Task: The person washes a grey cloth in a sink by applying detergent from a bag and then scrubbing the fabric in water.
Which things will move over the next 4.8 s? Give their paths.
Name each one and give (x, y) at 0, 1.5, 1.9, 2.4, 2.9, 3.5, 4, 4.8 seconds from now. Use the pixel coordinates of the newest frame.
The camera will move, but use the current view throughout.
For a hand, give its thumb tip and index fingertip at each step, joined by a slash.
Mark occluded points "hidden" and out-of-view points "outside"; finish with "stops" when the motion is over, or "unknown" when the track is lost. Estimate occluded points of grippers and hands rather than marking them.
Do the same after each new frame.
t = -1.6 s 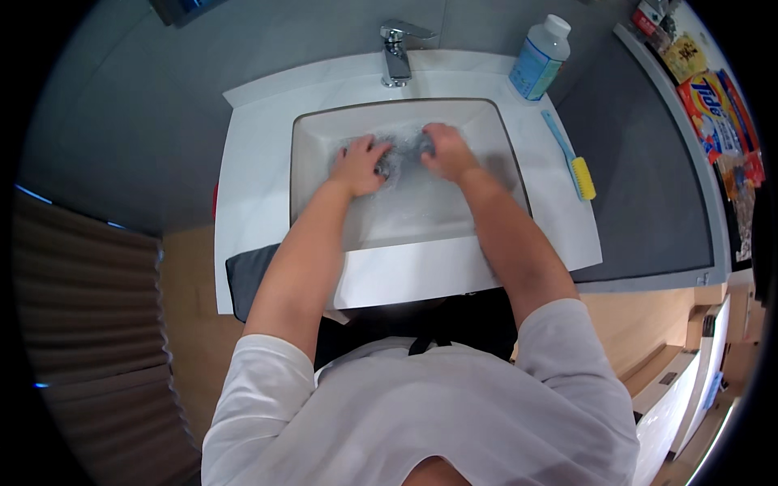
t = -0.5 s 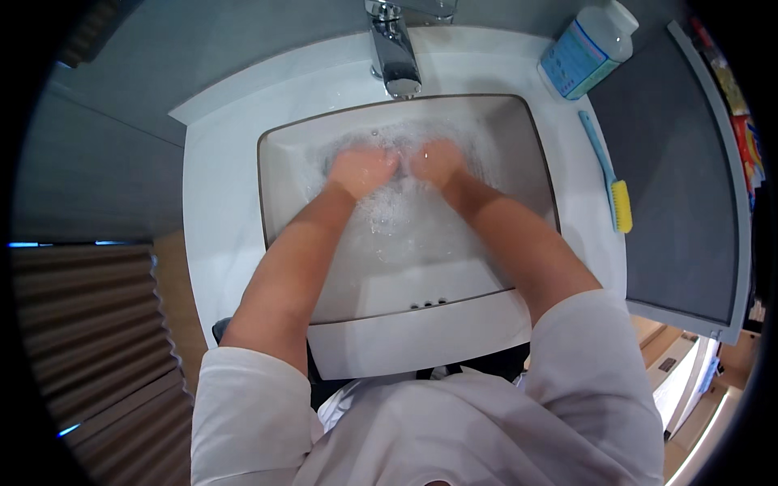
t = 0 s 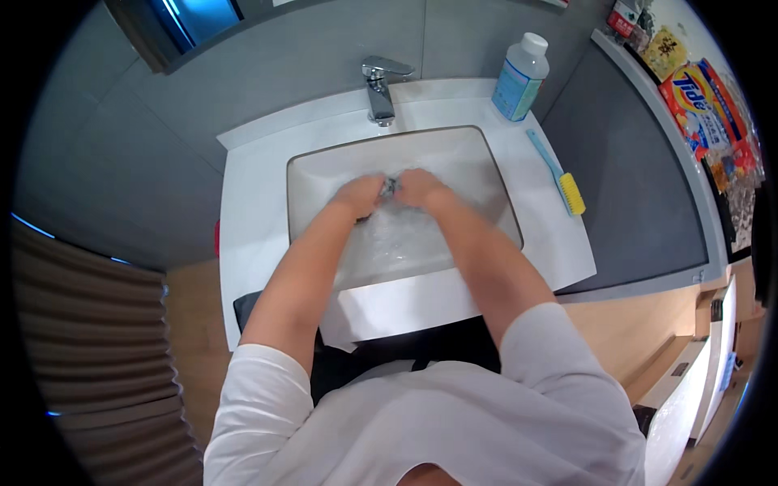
grey cloth: (389, 188) (391, 215) (394, 228) (399, 188) (377, 191) (374, 187) (390, 189) (392, 210)
left hand: (379, 195)/(377, 191) (379, 239)/(389, 195) (370, 246)/(383, 210) (391, 203)/(389, 183) (375, 168)/(381, 167) (347, 163)/(367, 169) (374, 190)/(381, 182) (362, 167)/(365, 168)
right hand: (398, 195)/(405, 189) (410, 233)/(394, 195) (407, 237)/(399, 210) (406, 163)/(400, 164) (378, 167)/(369, 176) (379, 173)/(385, 161) (409, 148)/(402, 148) (390, 181)/(391, 182)

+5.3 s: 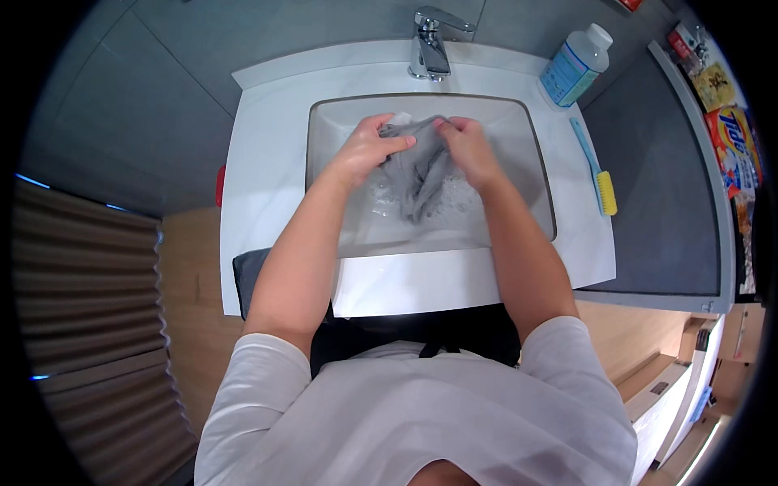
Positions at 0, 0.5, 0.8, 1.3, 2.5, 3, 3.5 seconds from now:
grey cloth: (416, 164) (412, 172) (418, 164) (416, 161) (415, 173) (393, 163) (415, 166)
left hand: (413, 141)/(414, 133) (399, 119)/(397, 119) (405, 126)/(400, 131) (395, 110)/(402, 131) (411, 119)/(417, 146) (335, 97)/(358, 100) (409, 140)/(405, 155)
right hand: (432, 127)/(436, 138) (418, 136)/(415, 146) (420, 131)/(423, 134) (438, 108)/(418, 125) (424, 103)/(420, 125) (402, 152)/(407, 139) (425, 112)/(423, 120)

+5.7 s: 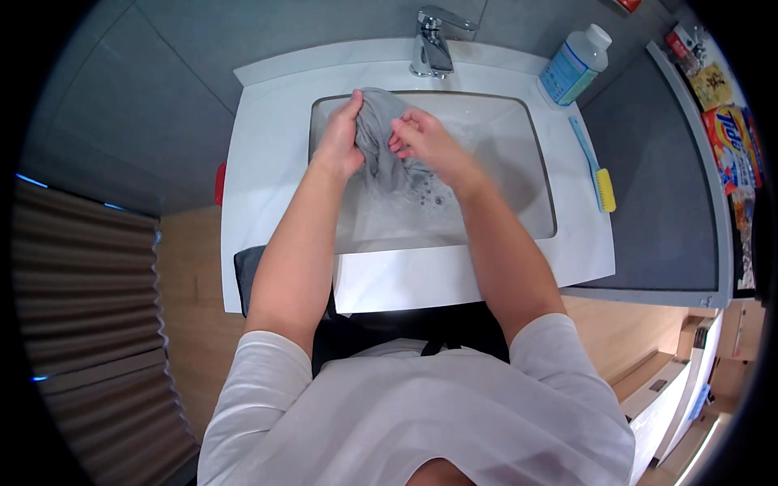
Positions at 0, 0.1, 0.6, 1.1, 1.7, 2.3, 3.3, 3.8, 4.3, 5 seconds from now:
grey cloth: (381, 141) (383, 139) (390, 142) (394, 126) (414, 164) (407, 155) (381, 149) (407, 178) (394, 161) (417, 135)
left hand: (360, 91)/(384, 98) (363, 90)/(381, 94) (375, 92)/(391, 103) (386, 95)/(401, 109) (431, 140)/(424, 138) (389, 125)/(398, 116) (355, 93)/(380, 104) (399, 106)/(422, 123) (378, 100)/(403, 113) (388, 112)/(396, 111)
right hand: (393, 123)/(393, 133) (389, 128)/(394, 133) (400, 117)/(403, 142) (363, 140)/(378, 161) (443, 94)/(435, 115) (428, 110)/(416, 132) (393, 121)/(395, 147) (404, 99)/(407, 120) (400, 116)/(396, 135) (458, 89)/(434, 94)

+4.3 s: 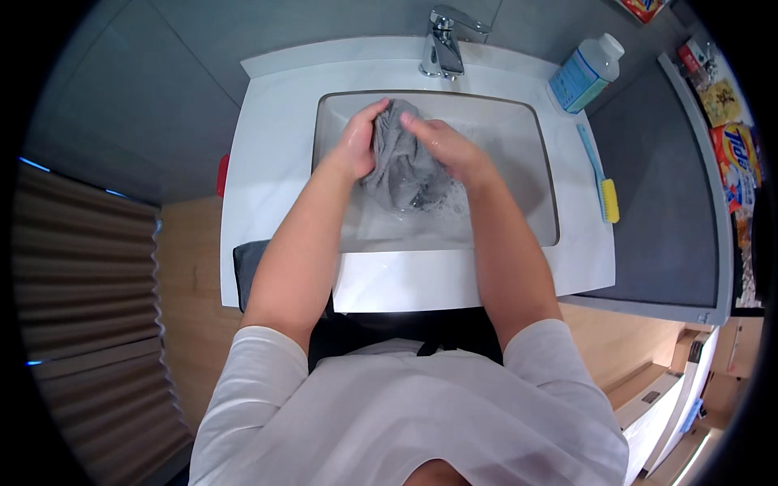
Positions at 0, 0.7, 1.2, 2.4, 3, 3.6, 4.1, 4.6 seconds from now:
grey cloth: (399, 160) (424, 136) (391, 146) (418, 132) (410, 130) (433, 140) (424, 147) (402, 152)
left hand: (385, 99)/(410, 112) (395, 111)/(404, 110) (386, 96)/(398, 112) (365, 89)/(374, 89) (351, 83)/(383, 89) (411, 129)/(415, 129) (398, 100)/(402, 114) (375, 89)/(387, 109)
right hand: (407, 115)/(402, 135) (466, 91)/(442, 95) (401, 117)/(396, 141) (470, 90)/(462, 90) (456, 96)/(450, 104) (462, 97)/(439, 101) (453, 100)/(441, 105) (424, 103)/(412, 130)

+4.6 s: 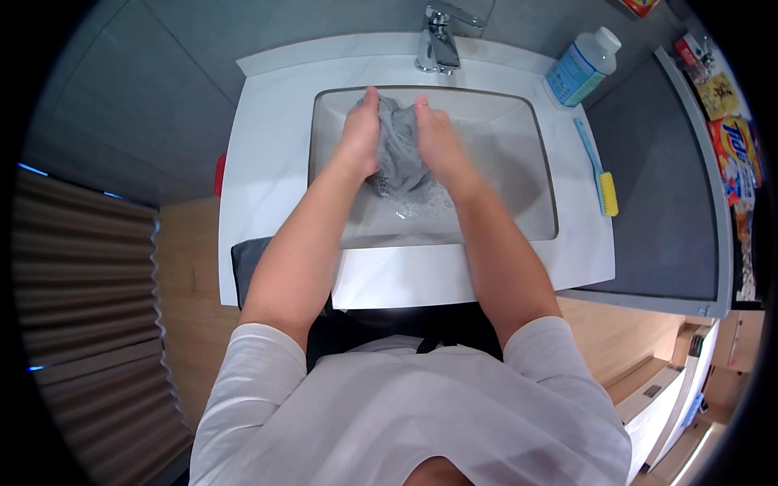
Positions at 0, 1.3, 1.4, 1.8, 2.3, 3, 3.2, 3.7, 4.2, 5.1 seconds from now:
grey cloth: (399, 147) (415, 152) (413, 149) (406, 143) (395, 136) (399, 175) (414, 168) (404, 147) (419, 138) (416, 137)
left hand: (370, 85)/(383, 104) (426, 116)/(429, 123) (430, 128)/(419, 128) (393, 102)/(385, 111) (341, 85)/(365, 88) (394, 104)/(416, 112) (410, 113)/(423, 123) (394, 129)/(401, 120) (417, 105)/(425, 121) (448, 137)/(423, 167)
right hand: (420, 98)/(409, 125) (448, 90)/(427, 108) (445, 92)/(422, 101) (419, 113)/(413, 114) (427, 97)/(413, 117) (401, 103)/(402, 125) (431, 94)/(425, 118) (399, 115)/(393, 122) (429, 90)/(427, 92) (446, 92)/(436, 105)

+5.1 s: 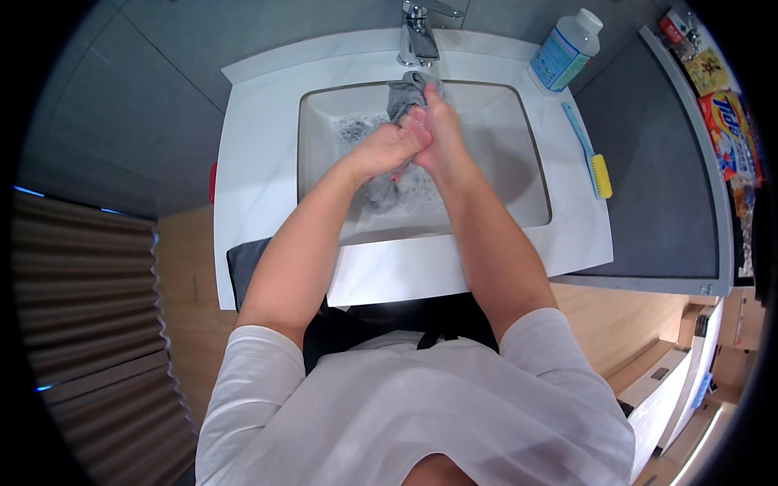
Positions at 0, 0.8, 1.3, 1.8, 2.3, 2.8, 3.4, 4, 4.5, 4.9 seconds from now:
grey cloth: (401, 131) (400, 135) (401, 134) (418, 135) (411, 133) (419, 124) (424, 119) (370, 111) (362, 124) (352, 131)
left hand: (431, 129)/(410, 161) (432, 173)/(426, 163) (425, 169)/(426, 159) (415, 163)/(402, 165) (407, 144)/(400, 142) (403, 133)/(401, 139) (390, 128)/(392, 133) (345, 93)/(356, 102) (336, 85)/(371, 80) (297, 91)/(330, 80)
right hand: (428, 85)/(419, 99) (419, 91)/(428, 119) (421, 94)/(427, 117) (451, 86)/(447, 102) (446, 90)/(444, 108) (461, 87)/(468, 106) (481, 85)/(489, 103) (415, 102)/(401, 116) (393, 141)/(393, 115) (369, 176)/(360, 154)

